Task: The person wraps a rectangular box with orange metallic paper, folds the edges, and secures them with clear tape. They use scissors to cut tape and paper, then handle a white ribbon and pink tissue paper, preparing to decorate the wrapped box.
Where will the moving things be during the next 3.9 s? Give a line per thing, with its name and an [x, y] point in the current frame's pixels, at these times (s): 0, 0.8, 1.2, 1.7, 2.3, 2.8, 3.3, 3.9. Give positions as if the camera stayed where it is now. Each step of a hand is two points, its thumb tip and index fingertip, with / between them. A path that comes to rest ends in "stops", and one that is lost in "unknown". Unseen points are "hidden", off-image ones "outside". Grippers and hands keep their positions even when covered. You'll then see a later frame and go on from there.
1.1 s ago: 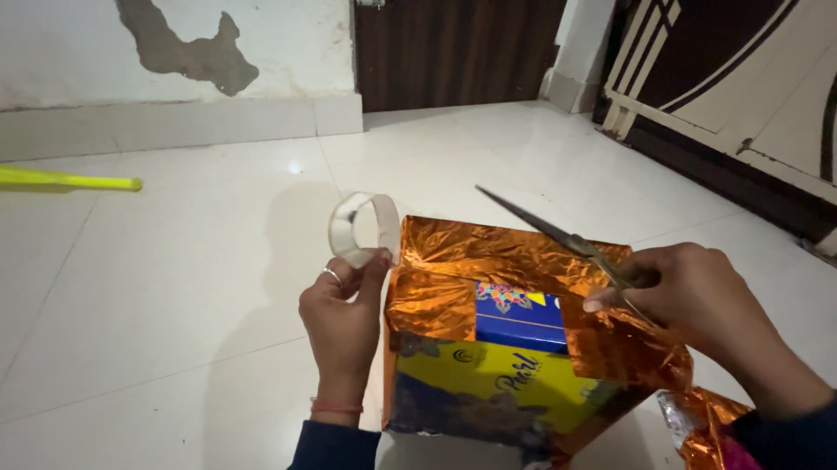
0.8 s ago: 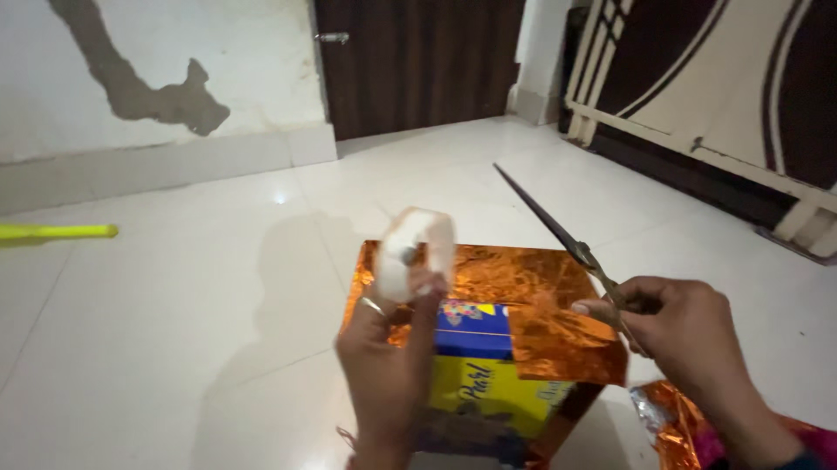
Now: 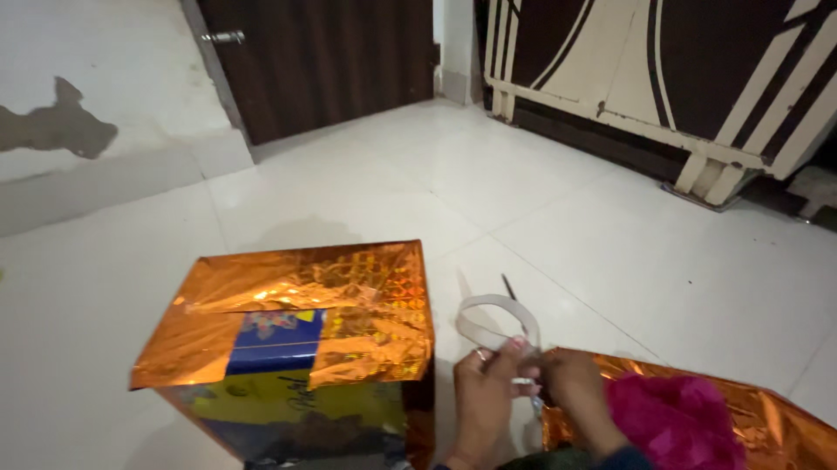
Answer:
blue and yellow box partly wrapped in orange foil: [301, 352] [301, 352] [301, 352] [301, 352] [301, 352] [301, 352] [343, 354] [361, 347]
roll of clear tape: [497, 325] [474, 340] [482, 333] [490, 344] hidden hidden hidden hidden
brass-handled scissors: [526, 333] [510, 344] stops
left hand: [517, 341]/[525, 352] [491, 340]/[505, 351] [501, 334]/[516, 339] [503, 368]/[503, 363] [506, 368]/[510, 365] [294, 387]/[294, 350] [227, 395]/[135, 365] [261, 398]/[204, 350]
right hand: [543, 363]/[534, 368] [518, 359]/[516, 366] [517, 323]/[513, 331] [512, 353]/[514, 360] [492, 344]/[486, 313] [393, 387]/[433, 285] [422, 372]/[469, 325] [419, 371]/[446, 363]

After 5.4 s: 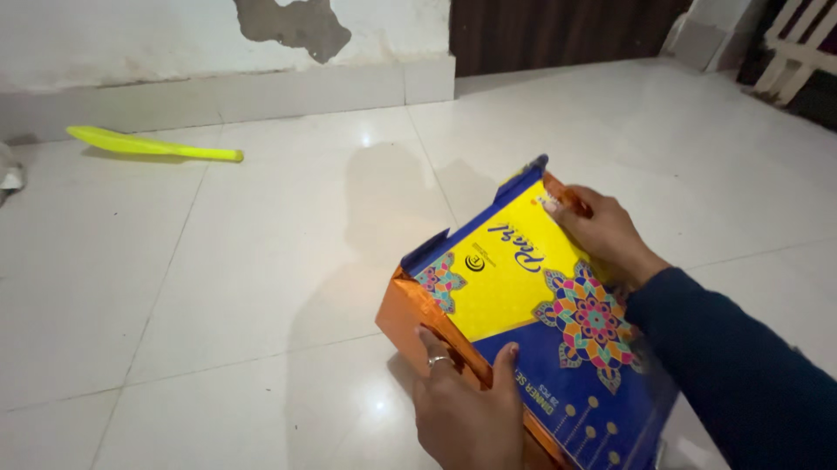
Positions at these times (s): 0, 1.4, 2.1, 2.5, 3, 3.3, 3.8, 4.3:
blue and yellow box partly wrapped in orange foil: [536, 320] [505, 329] [454, 291] stops
left hand: [512, 355]/[416, 336] [569, 340]/[472, 300] outside outside outside outside outside outside
right hand: [549, 206]/[566, 191] [613, 308]/[614, 271] outside outside outside outside outside outside

